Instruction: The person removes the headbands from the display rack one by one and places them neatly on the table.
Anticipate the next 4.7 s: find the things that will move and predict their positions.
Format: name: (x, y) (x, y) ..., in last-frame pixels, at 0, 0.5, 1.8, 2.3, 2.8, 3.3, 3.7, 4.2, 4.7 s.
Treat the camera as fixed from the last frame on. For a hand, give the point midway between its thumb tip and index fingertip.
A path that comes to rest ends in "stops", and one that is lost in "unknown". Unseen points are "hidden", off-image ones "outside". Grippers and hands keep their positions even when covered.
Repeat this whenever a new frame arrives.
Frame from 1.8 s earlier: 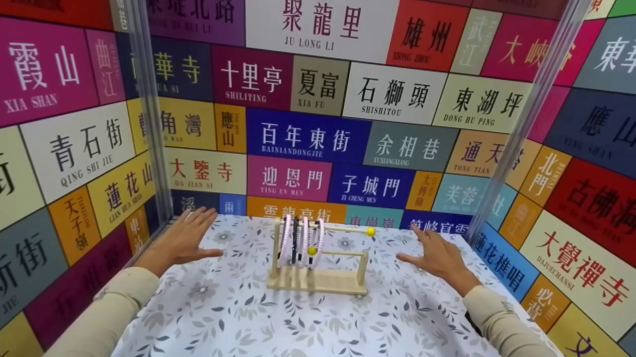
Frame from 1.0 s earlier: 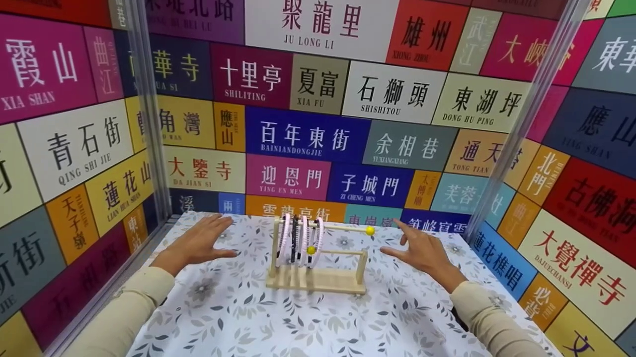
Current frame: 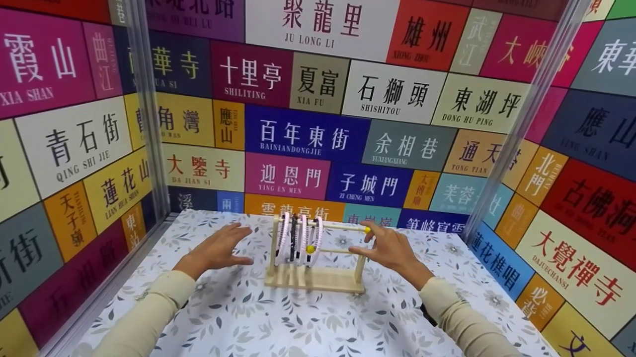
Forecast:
light pink toothed headband: (316, 239) (316, 239) (316, 239) (316, 239) (316, 238) (316, 237) (316, 235) (320, 230) (326, 226)
left hand: (259, 242) (264, 245) (278, 260) (279, 264) (277, 268) stops
right hand: (360, 232) (344, 240) (319, 257) (320, 257) (322, 257) (324, 256) (325, 254) (330, 249) (336, 246)

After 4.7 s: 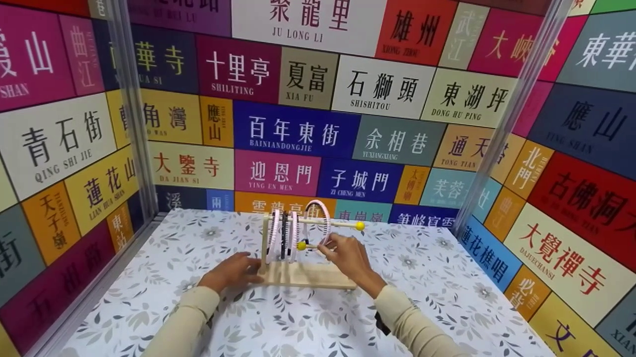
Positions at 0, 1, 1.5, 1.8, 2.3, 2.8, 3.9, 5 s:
light pink toothed headband: (317, 223) (346, 211) (365, 209) (376, 212) (375, 235) (368, 250) (368, 261) (367, 262)
right hand: (327, 242) (354, 229) (372, 225) (383, 228) (384, 248) (378, 260) (388, 260) (382, 255)

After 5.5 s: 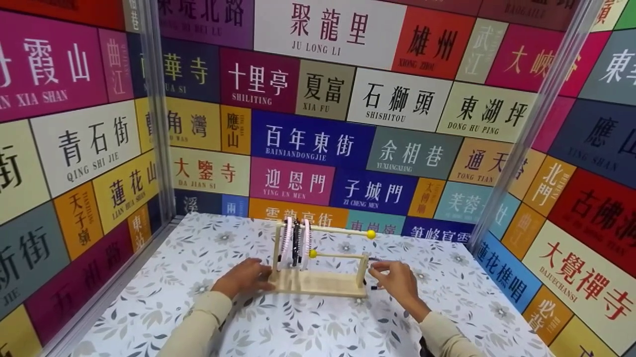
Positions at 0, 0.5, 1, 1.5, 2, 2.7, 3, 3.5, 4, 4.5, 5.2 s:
light pink toothed headband: (306, 243) (306, 243) (306, 243) (306, 243) (306, 242) (307, 238) (309, 235) (318, 230) (325, 226) (334, 221) (366, 214)
right hand: (376, 262) (356, 255) (330, 256) (316, 259) (309, 260) (313, 256) (317, 250) (325, 245) (332, 243) (343, 238) (375, 227)

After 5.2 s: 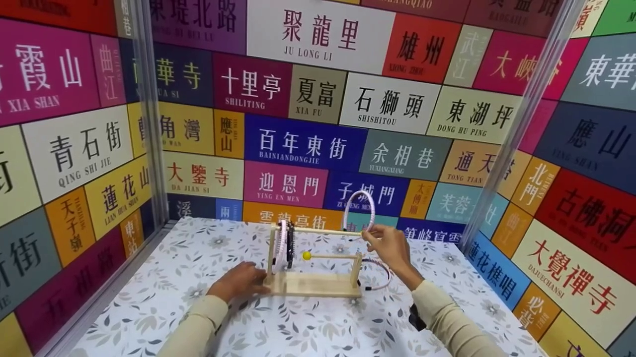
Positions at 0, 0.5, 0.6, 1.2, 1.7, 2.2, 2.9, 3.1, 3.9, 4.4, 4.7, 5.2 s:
light pink toothed headband: (359, 215) (376, 220) (378, 222) (383, 247) (381, 267) (387, 273) (386, 279) stops
right hand: (368, 228) (384, 233) (387, 236) (394, 259) (394, 276) (401, 282) (410, 286) (411, 284) (394, 270) (369, 260) (355, 258) (327, 254)

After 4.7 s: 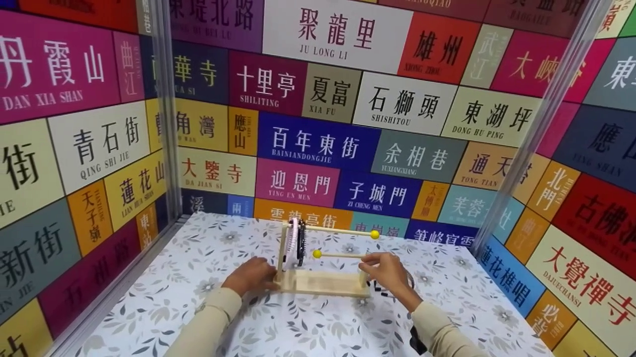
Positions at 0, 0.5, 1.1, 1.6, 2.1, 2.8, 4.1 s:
black toothed headband: (301, 242) (301, 242) (301, 242) (301, 241) (304, 241) (315, 232) (354, 223)
right hand: (366, 258) (338, 253) (312, 255) (305, 257) (307, 258) (322, 250) (362, 239)

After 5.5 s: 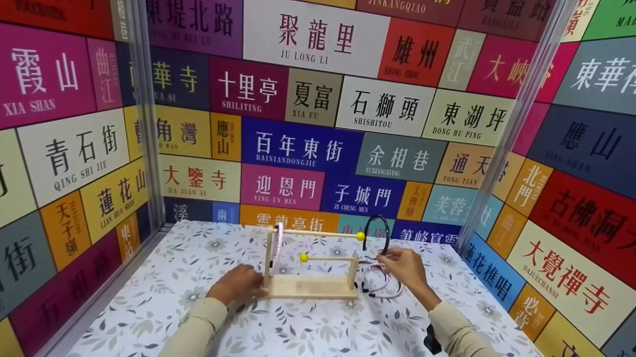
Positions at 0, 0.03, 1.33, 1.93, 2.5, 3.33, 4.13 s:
black toothed headband: (377, 236) (377, 237) (397, 279) (405, 289) stops
right hand: (384, 253) (384, 254) (408, 293) (418, 303) (420, 304) (398, 283) (354, 268)

